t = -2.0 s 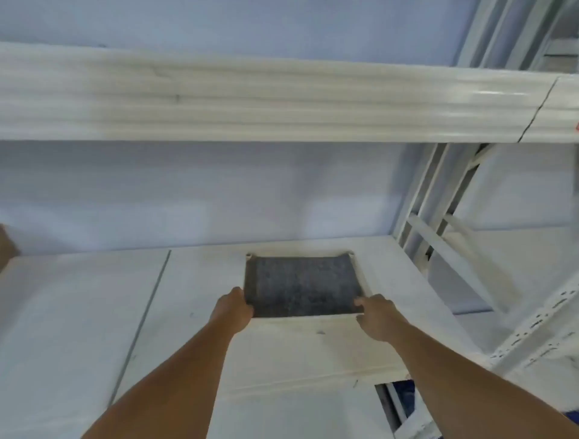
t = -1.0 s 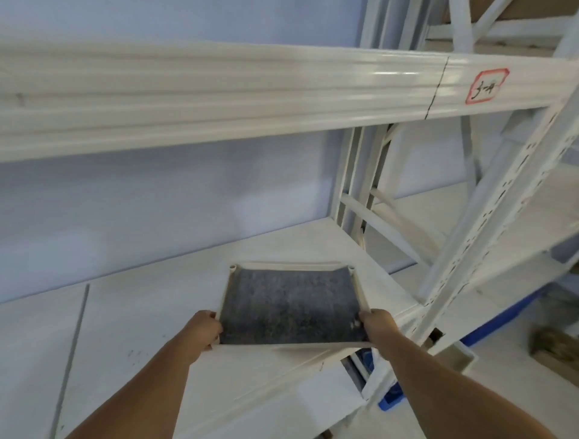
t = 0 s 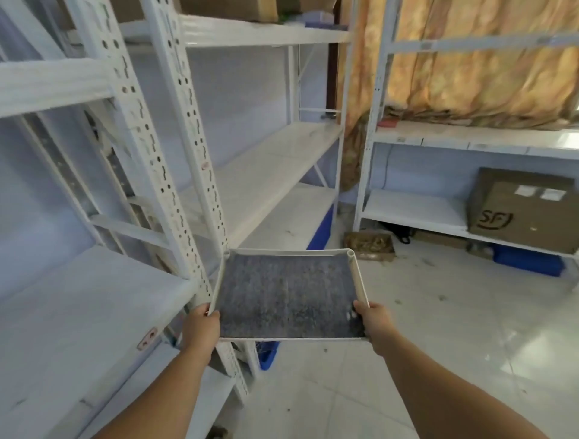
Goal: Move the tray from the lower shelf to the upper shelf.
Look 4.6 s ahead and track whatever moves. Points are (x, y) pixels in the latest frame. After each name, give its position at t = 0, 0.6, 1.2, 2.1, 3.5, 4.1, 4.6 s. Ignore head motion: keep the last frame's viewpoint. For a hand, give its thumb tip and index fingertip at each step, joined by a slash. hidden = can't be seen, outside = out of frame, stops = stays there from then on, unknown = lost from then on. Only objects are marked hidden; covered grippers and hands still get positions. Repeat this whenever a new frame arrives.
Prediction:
white tray with gray liner: (289, 295) (489, 266) (527, 175) outside outside outside outside
left hand: (214, 311)/(218, 307) (405, 258)/(396, 255) (458, 173)/(452, 177) (541, 83)/(533, 89) (537, 20)/(539, 21) (534, 22)/(534, 21) (537, 26)/(534, 30)
right hand: (356, 305)/(355, 317) (577, 307)/(572, 307) outside outside outside outside outside

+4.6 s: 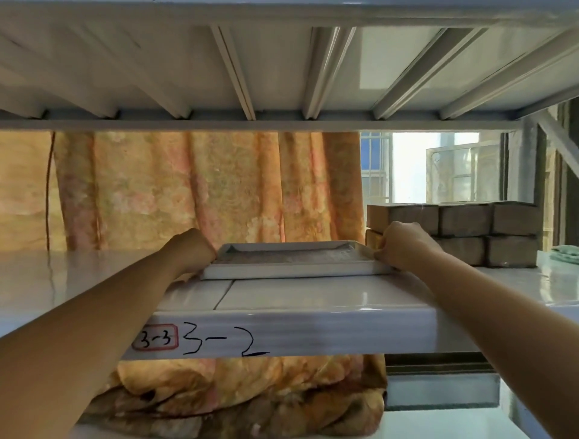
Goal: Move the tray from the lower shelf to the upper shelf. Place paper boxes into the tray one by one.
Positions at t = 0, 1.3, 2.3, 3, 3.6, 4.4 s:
small brown cardboard box: (407, 217) (407, 217) (409, 221) (349, 217) (266, 236) (244, 249)
small brown cardboard box: (464, 220) (464, 220) (464, 220) (448, 219) (359, 197) (298, 231)
left hand: (209, 252)/(213, 257) (360, 192)/(361, 188) (438, 202)/(419, 211) (377, 190)/(357, 197) (286, 209)/(274, 221) (270, 225)/(255, 240)
right hand: (374, 248)/(385, 253) (427, 196)/(422, 183) (437, 217)/(441, 190) (428, 226)/(450, 201) (342, 202)/(358, 179) (291, 223)/(309, 216)

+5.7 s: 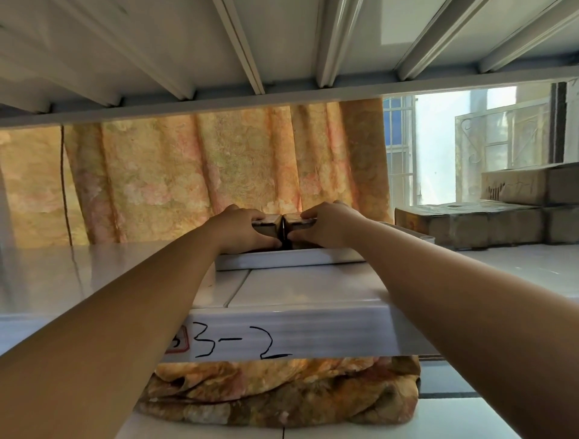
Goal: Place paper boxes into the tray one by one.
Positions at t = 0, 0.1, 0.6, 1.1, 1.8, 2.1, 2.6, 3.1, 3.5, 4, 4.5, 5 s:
small brown cardboard box: (534, 185) (534, 185) (534, 185) (534, 185) (534, 185) (546, 190) (541, 171) (435, 165) (355, 209) (352, 226) (352, 231) (350, 232)
small brown cardboard box: (443, 228) (443, 228) (443, 228) (443, 228) (443, 228) (436, 234) (433, 190) (351, 160) (259, 185) (257, 207) stops
left hand: (282, 242)/(267, 213) (283, 243)/(266, 214) (281, 248)/(265, 213) (294, 212)/(294, 195) (494, 190)/(426, 198) (480, 221)/(431, 221) (465, 155)/(428, 155) (392, 147)/(355, 127) (283, 171)/(256, 164) (275, 183)/(254, 190) (277, 182)/(253, 185) (278, 195)/(250, 179)
right hand: (287, 232)/(304, 219) (292, 237)/(301, 216) (292, 239)/(296, 213) (302, 192)/(317, 175) (529, 160)/(548, 142) (525, 178)/(539, 168) (533, 168)/(556, 145) (425, 159)/(444, 134) (336, 200)/(359, 194) (320, 210)/(349, 213) (309, 208)/(342, 218) (312, 211)/(328, 222)

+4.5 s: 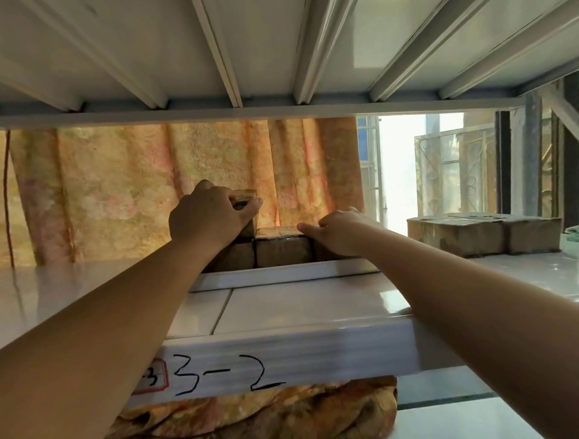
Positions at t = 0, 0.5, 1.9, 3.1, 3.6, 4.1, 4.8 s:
small brown cardboard box: (235, 215) (236, 216) (219, 219) stops
small brown cardboard box: (461, 236) (461, 236) (461, 236) (461, 236) (446, 223) (444, 201) (441, 188)
small brown cardboard box: (531, 234) (531, 234) (531, 234) (531, 234) (522, 234) (490, 193) (492, 189)
left hand: (260, 196)/(234, 199) (261, 209)/(231, 192) (297, 189)/(299, 171) (501, 212)/(477, 232) (472, 190)/(420, 176) (473, 179)/(424, 170) (468, 173)/(427, 164)
right hand: (293, 223)/(324, 232) (296, 225)/(310, 236) (378, 199)/(382, 213) (511, 213)/(501, 212) (482, 216)/(489, 209) (460, 184)/(483, 174) (479, 178)/(487, 162)

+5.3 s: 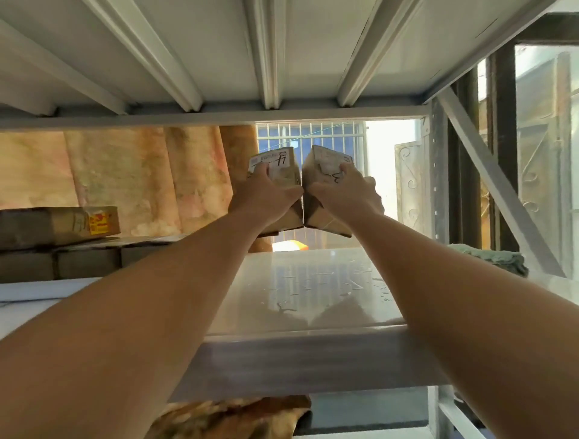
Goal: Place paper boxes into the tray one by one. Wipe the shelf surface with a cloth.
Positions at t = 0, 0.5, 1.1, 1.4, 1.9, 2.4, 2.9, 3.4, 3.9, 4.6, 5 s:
small brown cardboard box: (276, 190) (155, 175) (113, 213) (115, 228) (111, 228) (115, 229) (118, 227) (121, 227) (97, 227) stops
small brown cardboard box: (327, 191) (239, 196) (181, 210) (175, 209) (177, 215) (167, 226) (163, 222) (158, 226) (163, 222) stops
green cloth: (493, 259) (493, 259) (493, 259) (493, 259) (493, 259) (493, 259) (493, 259) (493, 259) (493, 259) (493, 259) (474, 258)
left hand: (300, 182)/(270, 159) (186, 160)/(153, 135) (130, 190)/(118, 184) (129, 190)/(111, 194) (114, 235)/(131, 209) (118, 234)/(130, 208) (116, 232)/(124, 204) (114, 225)/(121, 203) (110, 206)/(120, 189) (125, 200)/(146, 212) (260, 230)/(296, 233)
right hand: (315, 183)/(340, 164) (204, 167)/(240, 171) (138, 187)/(173, 190) (133, 188)/(173, 189) (147, 195)/(169, 202) (127, 199)/(175, 209) (136, 213)/(154, 209) (132, 219)/(155, 211) (126, 180)/(167, 198) (211, 220)/(232, 232) (387, 249)/(395, 235)

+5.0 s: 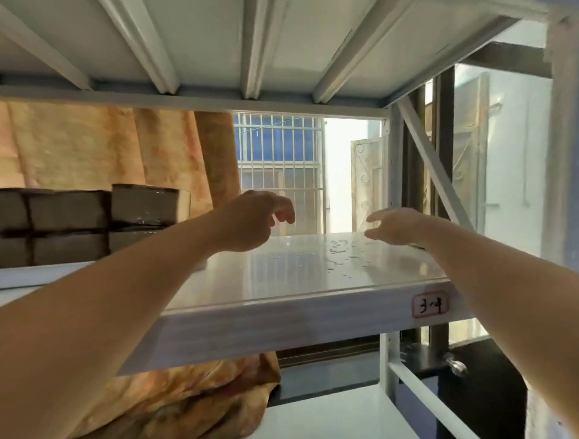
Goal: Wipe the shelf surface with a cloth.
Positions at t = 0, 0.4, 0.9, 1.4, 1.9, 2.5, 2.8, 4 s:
green cloth: (404, 239) (445, 236) (373, 181) (339, 196) (379, 191) (357, 241) (356, 238) (407, 259)
left hand: (258, 214)/(290, 216) (331, 220)/(342, 220) (308, 179)/(309, 194) (275, 205)/(288, 195) (283, 194)/(281, 191) (296, 209)/(296, 211) (303, 212)/(304, 213) (303, 215)/(312, 221)
right hand: (362, 231)/(367, 220) (417, 241)/(417, 245) (329, 176)/(326, 192) (337, 197)/(328, 203) (355, 197)/(352, 189) (326, 239)/(338, 240) (320, 243)/(339, 245) (334, 259)/(325, 257)

